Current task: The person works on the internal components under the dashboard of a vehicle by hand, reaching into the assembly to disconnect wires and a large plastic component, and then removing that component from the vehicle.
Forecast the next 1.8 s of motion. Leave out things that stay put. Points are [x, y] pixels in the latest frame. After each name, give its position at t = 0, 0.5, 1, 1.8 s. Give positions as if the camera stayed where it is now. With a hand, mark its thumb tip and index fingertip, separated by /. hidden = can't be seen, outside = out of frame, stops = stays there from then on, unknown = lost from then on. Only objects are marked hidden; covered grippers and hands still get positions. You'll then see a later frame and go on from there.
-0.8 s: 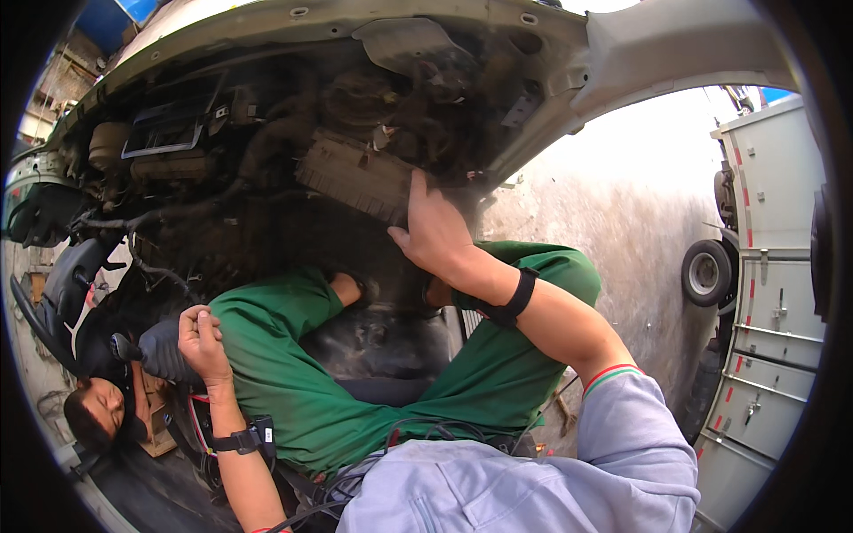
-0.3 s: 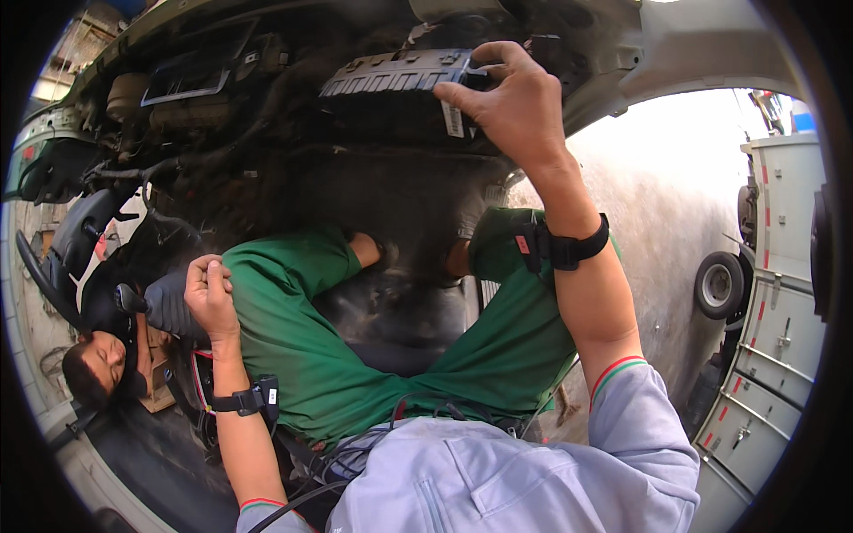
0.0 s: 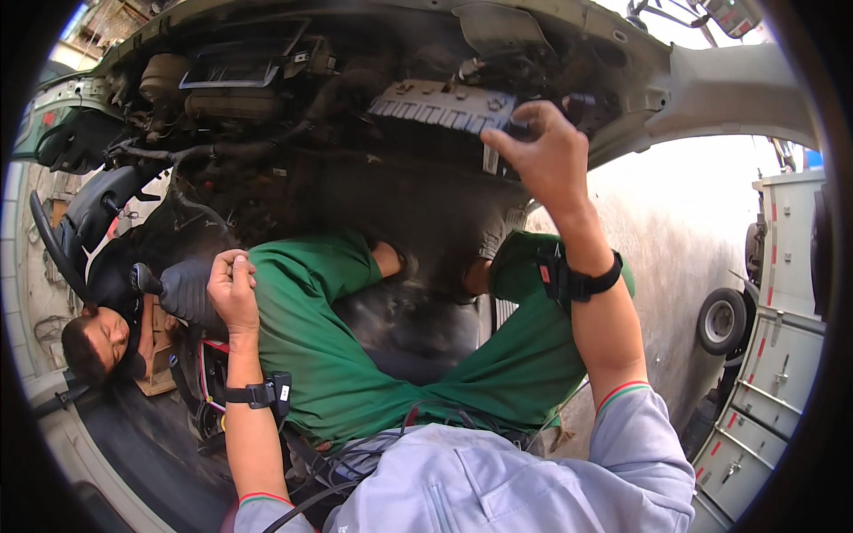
ribbed rectangular plastic housing: [443, 120] [435, 144] [442, 142] [448, 138]
right hand: [489, 133]/[521, 114] [480, 183]/[496, 172] [480, 186]/[504, 173] [480, 184]/[498, 161]

